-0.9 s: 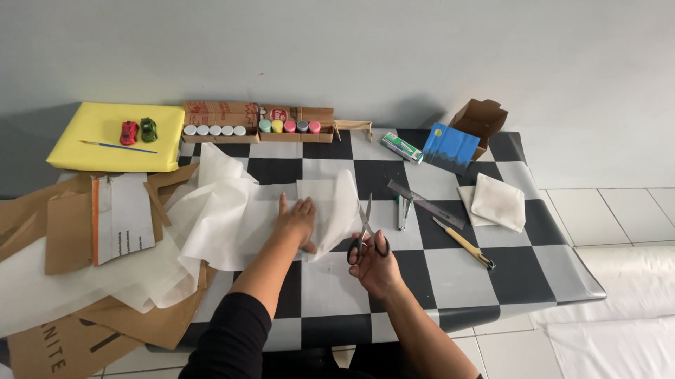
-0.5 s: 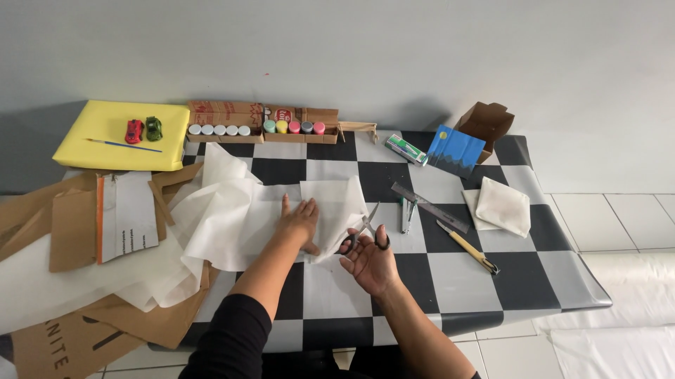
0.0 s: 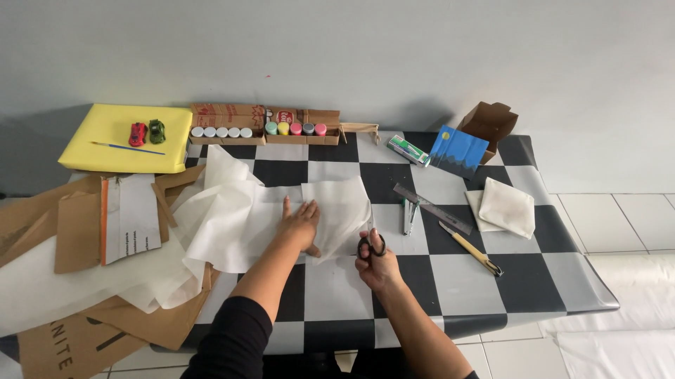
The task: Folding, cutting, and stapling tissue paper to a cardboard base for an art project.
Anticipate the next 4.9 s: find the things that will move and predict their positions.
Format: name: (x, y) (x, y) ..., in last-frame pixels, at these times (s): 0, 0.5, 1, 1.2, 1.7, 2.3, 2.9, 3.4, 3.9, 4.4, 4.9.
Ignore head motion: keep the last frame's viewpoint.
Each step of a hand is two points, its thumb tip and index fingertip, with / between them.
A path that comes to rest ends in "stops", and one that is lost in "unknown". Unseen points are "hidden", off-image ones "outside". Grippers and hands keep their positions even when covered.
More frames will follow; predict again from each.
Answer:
black-handled scissors: (372, 234) (372, 220) (368, 211) (365, 214) (377, 217) (369, 224) (365, 199) (377, 192) (389, 200) stops
large white tissue paper sheet: (236, 215) (236, 214) (234, 214) (234, 214) (234, 214) (233, 215) (233, 215) (233, 216) (215, 213) (203, 218) (185, 214)
small translucent tissue paper piece: (336, 216) (335, 216) (332, 214) (331, 214) (335, 215) (334, 215) (332, 214) (336, 218) (309, 207) (307, 203) (333, 209)
left hand: (321, 256)/(318, 210) (321, 257)/(317, 211) (320, 256)/(316, 210) (320, 256)/(317, 210) (319, 256)/(316, 211) (319, 256)/(316, 210) (320, 258)/(315, 212) (319, 257)/(316, 211) (286, 243)/(287, 217) (275, 239)/(264, 215) (198, 197)/(195, 193)
right hand: (376, 228)/(362, 233) (385, 212)/(358, 225) (378, 202)/(355, 214) (370, 205)/(355, 215) (387, 207)/(366, 220) (377, 213)/(357, 226) (371, 185)/(354, 201) (360, 193)/(369, 196) (395, 218)/(390, 216) (309, 243)/(313, 217) (361, 230)/(351, 231)

